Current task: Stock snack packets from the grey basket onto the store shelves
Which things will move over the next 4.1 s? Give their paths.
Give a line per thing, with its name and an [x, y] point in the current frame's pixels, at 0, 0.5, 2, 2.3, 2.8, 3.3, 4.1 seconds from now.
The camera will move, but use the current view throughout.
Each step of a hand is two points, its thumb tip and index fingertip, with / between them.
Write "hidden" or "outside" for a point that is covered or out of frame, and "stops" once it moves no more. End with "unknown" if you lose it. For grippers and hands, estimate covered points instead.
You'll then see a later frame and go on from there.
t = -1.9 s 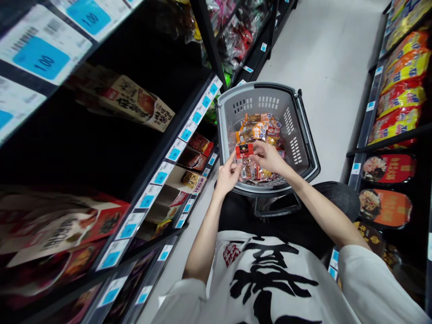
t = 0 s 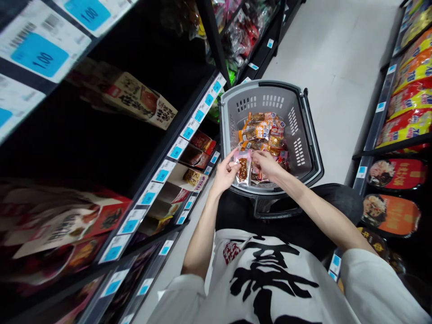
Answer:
clear snack packet with red and black top: [243, 168] [252, 165] [242, 170] [230, 177] [229, 186] [165, 227] hidden
left hand: [241, 164]/[239, 149] [247, 167]/[246, 151] [243, 172]/[240, 167] [229, 183]/[230, 179] [229, 194]/[233, 187] [162, 239]/[168, 222] outside
right hand: [246, 153]/[253, 159] [251, 155]/[254, 153] [243, 169]/[237, 160] [237, 178]/[230, 167] [239, 182]/[232, 183] [238, 184]/[235, 178] [240, 185]/[237, 182]

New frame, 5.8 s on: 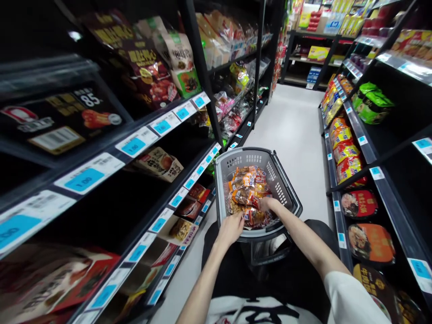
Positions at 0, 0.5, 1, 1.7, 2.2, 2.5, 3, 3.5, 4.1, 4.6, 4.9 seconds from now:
left hand: [243, 218]/[245, 215] [242, 218]/[245, 215] [240, 215]/[243, 213] [238, 209]/[233, 197] [237, 214]/[239, 203] [238, 214]/[240, 204] [241, 214]/[241, 202] [243, 214]/[238, 199] [239, 215]/[242, 209] [237, 215]/[240, 217] [238, 215]/[238, 218]

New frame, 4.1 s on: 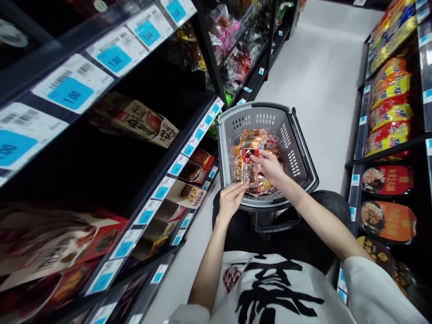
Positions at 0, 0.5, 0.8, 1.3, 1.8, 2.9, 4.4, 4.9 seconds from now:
left hand: [245, 188]/[250, 182] [244, 188]/[246, 190] [245, 188]/[245, 191] [245, 187]/[244, 178] [244, 187]/[246, 177] [246, 189]/[248, 179] [245, 187]/[247, 187] [245, 187]/[247, 187]

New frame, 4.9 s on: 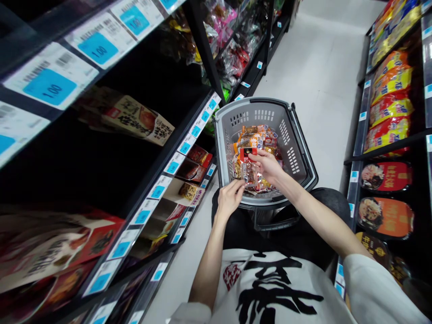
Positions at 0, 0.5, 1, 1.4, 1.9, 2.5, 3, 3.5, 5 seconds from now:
left hand: [243, 185]/[246, 185] [242, 188]/[252, 183] [244, 187]/[252, 177] [246, 187]/[248, 171] [246, 186]/[248, 172] [245, 187]/[248, 171] [245, 187]/[247, 172] [246, 187]/[247, 171] [243, 188]/[252, 185]

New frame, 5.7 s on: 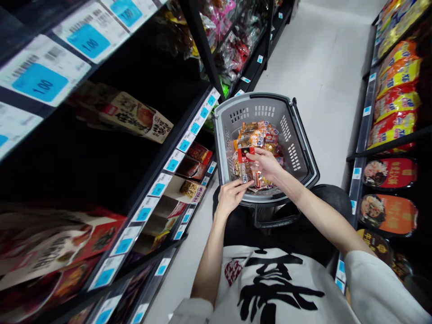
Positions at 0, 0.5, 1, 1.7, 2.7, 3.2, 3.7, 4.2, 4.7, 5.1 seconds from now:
clear snack packet with red and black top: [246, 165] [247, 165] [247, 165] [246, 165] [246, 165] [246, 165] [236, 168] [224, 196] [4, 314] outside
left hand: [244, 186]/[252, 181] [244, 186]/[252, 181] [244, 185]/[252, 181] [249, 187]/[249, 185] [249, 188]/[250, 186] [250, 186]/[250, 185] [244, 174]/[231, 167] [220, 210]/[223, 210] [24, 322]/[30, 314] outside
right hand: [242, 154]/[250, 153] [242, 155]/[250, 153] [242, 155]/[250, 154] [242, 155]/[249, 153] [242, 156]/[249, 153] [241, 154]/[246, 152] [245, 171]/[235, 171] [231, 194]/[222, 191] [239, 196]/[239, 191] [240, 199]/[239, 189]

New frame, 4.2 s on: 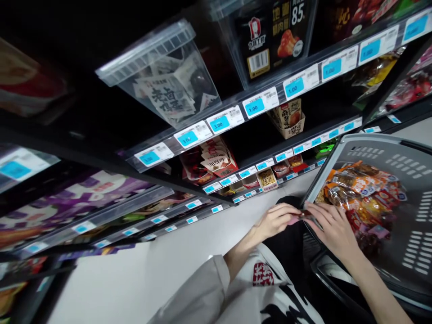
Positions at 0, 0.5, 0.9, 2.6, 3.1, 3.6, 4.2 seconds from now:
clear snack packet with red and black top: [304, 214] [198, 177] [179, 170] hidden hidden hidden hidden
left hand: [295, 223]/[297, 225] [197, 186]/[200, 185] [181, 167]/[184, 163] [305, 208]/[318, 199] [331, 208]/[335, 207] stops
right hand: [309, 218]/[304, 208] [307, 224]/[306, 219] [305, 227]/[307, 218] [297, 229]/[307, 218] [297, 228]/[304, 223] [297, 224]/[304, 221] [298, 224]/[305, 221]

